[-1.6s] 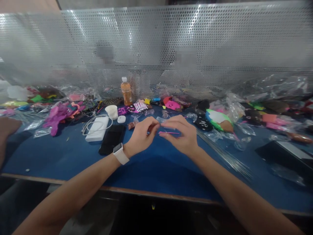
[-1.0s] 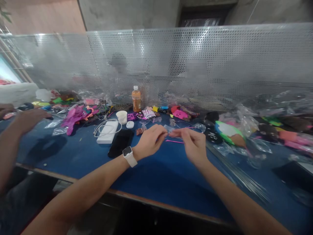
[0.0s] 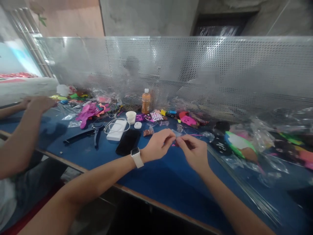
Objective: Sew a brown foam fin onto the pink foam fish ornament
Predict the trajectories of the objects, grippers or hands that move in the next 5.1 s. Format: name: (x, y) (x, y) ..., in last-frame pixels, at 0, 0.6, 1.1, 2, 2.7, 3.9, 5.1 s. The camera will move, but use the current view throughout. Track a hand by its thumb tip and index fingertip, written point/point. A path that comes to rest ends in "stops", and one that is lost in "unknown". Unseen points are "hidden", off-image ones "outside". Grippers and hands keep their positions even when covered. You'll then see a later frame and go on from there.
thin clear sewing cord: (177, 138) (175, 136) (180, 120) (170, 135) (175, 139) hidden (195, 142)
left hand: (174, 137)/(174, 141) (174, 136)/(172, 140) (170, 136)/(169, 140) (171, 134)/(169, 138) (173, 138)/(172, 143) (177, 147)/(176, 152) (170, 134)/(169, 138)
right hand: (177, 138)/(176, 142) (176, 139)/(175, 139) (174, 139)/(170, 136) (169, 142)/(177, 132) (176, 138)/(175, 142) (174, 137)/(174, 145) (171, 140)/(171, 139)

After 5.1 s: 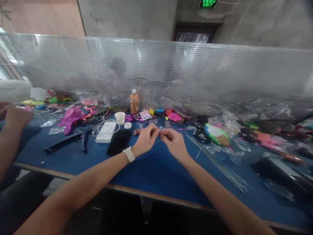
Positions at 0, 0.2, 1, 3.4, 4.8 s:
thin clear sewing cord: (180, 135) (180, 136) (180, 136) (176, 136) (161, 130)
left hand: (159, 130)/(158, 134) (159, 131)/(158, 135) (162, 132)/(158, 137) (161, 137)/(161, 141) (158, 134)/(158, 139)
right hand: (160, 135)/(160, 134) (160, 138)/(162, 132) (162, 135)/(161, 136) (118, 194)/(103, 172) (163, 138)/(160, 132)

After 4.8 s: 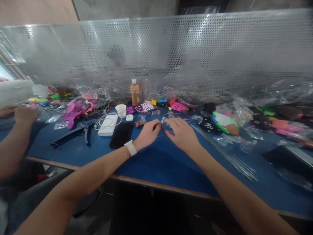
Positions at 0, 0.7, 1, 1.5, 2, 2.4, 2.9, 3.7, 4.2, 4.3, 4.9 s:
thin clear sewing cord: (163, 120) (165, 121) (167, 119) (168, 114) (172, 121) (166, 138) (171, 134) (176, 134) (182, 133) (168, 132) (165, 143)
left hand: (160, 124)/(160, 130) (163, 126)/(162, 131) (163, 126)/(161, 132) (164, 125)/(162, 131) (164, 125)/(163, 131) (167, 127)/(163, 134) (165, 127)/(165, 131) (163, 126)/(164, 130) (164, 128)/(163, 133) stops
right hand: (166, 129)/(162, 122) (166, 125)/(163, 126) (167, 126)/(164, 127) (166, 127)/(164, 124) (167, 130)/(165, 124) (164, 133)/(163, 128) (165, 128)/(166, 127) (167, 127)/(165, 126) (168, 125)/(167, 126) (167, 125)/(167, 125) (167, 129)/(162, 126)

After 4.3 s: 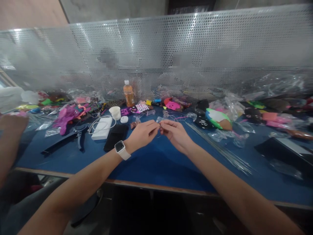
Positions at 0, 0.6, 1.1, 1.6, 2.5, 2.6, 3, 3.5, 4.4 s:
thin clear sewing cord: (162, 132) (159, 143) (158, 142) (159, 142) (160, 140) (160, 140) (167, 142) (162, 141) (157, 140)
small brown foam piece: (150, 130) (151, 133) (150, 131) (151, 132) (162, 130) (163, 132) (165, 134) (166, 136) hidden
right hand: (160, 124)/(160, 124) (161, 129)/(156, 126) (160, 127)/(157, 125) (161, 131)/(157, 124) (161, 122)/(160, 130) (164, 118)/(160, 129) (160, 124)/(159, 130) (160, 124)/(163, 133) (160, 126)/(159, 131)

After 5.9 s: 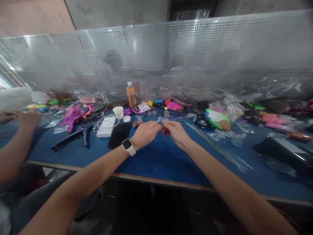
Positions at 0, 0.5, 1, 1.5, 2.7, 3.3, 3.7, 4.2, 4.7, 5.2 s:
thin clear sewing cord: (161, 140) (161, 139) (161, 142) (163, 136) (159, 139) (165, 120) (166, 128) (174, 131) (168, 133) (173, 131)
left hand: (160, 129)/(158, 131) (160, 126)/(160, 127) (162, 131)/(159, 135) (159, 127)/(160, 128) (161, 124)/(159, 130) (162, 117)/(163, 120) (165, 125)/(165, 128) (162, 123)/(163, 124) stops
right hand: (162, 120)/(163, 129) (163, 118)/(163, 126) (160, 122)/(164, 132) (162, 122)/(162, 132) (159, 132)/(158, 125) (164, 115)/(164, 117) (166, 120)/(168, 125) (167, 119)/(167, 123) (167, 122)/(164, 124) (167, 121)/(166, 121)

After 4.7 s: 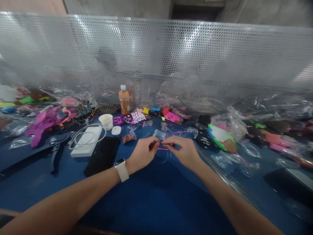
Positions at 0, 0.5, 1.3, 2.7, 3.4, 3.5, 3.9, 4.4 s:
thin clear sewing cord: (165, 157) (173, 158) (161, 162) (163, 154) (165, 164) (165, 165) (165, 168) (173, 166)
small brown foam piece: hidden hidden (165, 149) (168, 148) (169, 147) (169, 148) (169, 149) (172, 155)
left hand: (159, 143)/(161, 147) (161, 144)/(161, 148) (160, 146)/(160, 150) (159, 145)/(159, 147) (163, 147)/(159, 149) (164, 147)/(159, 150) (163, 151)/(159, 154) (164, 153)/(161, 155)
right hand: (165, 144)/(162, 145) (165, 143)/(164, 142) (165, 139)/(169, 143) (167, 154)/(160, 140) (163, 145)/(165, 151) (163, 142)/(165, 151) (161, 143)/(166, 150) (162, 142)/(169, 153)

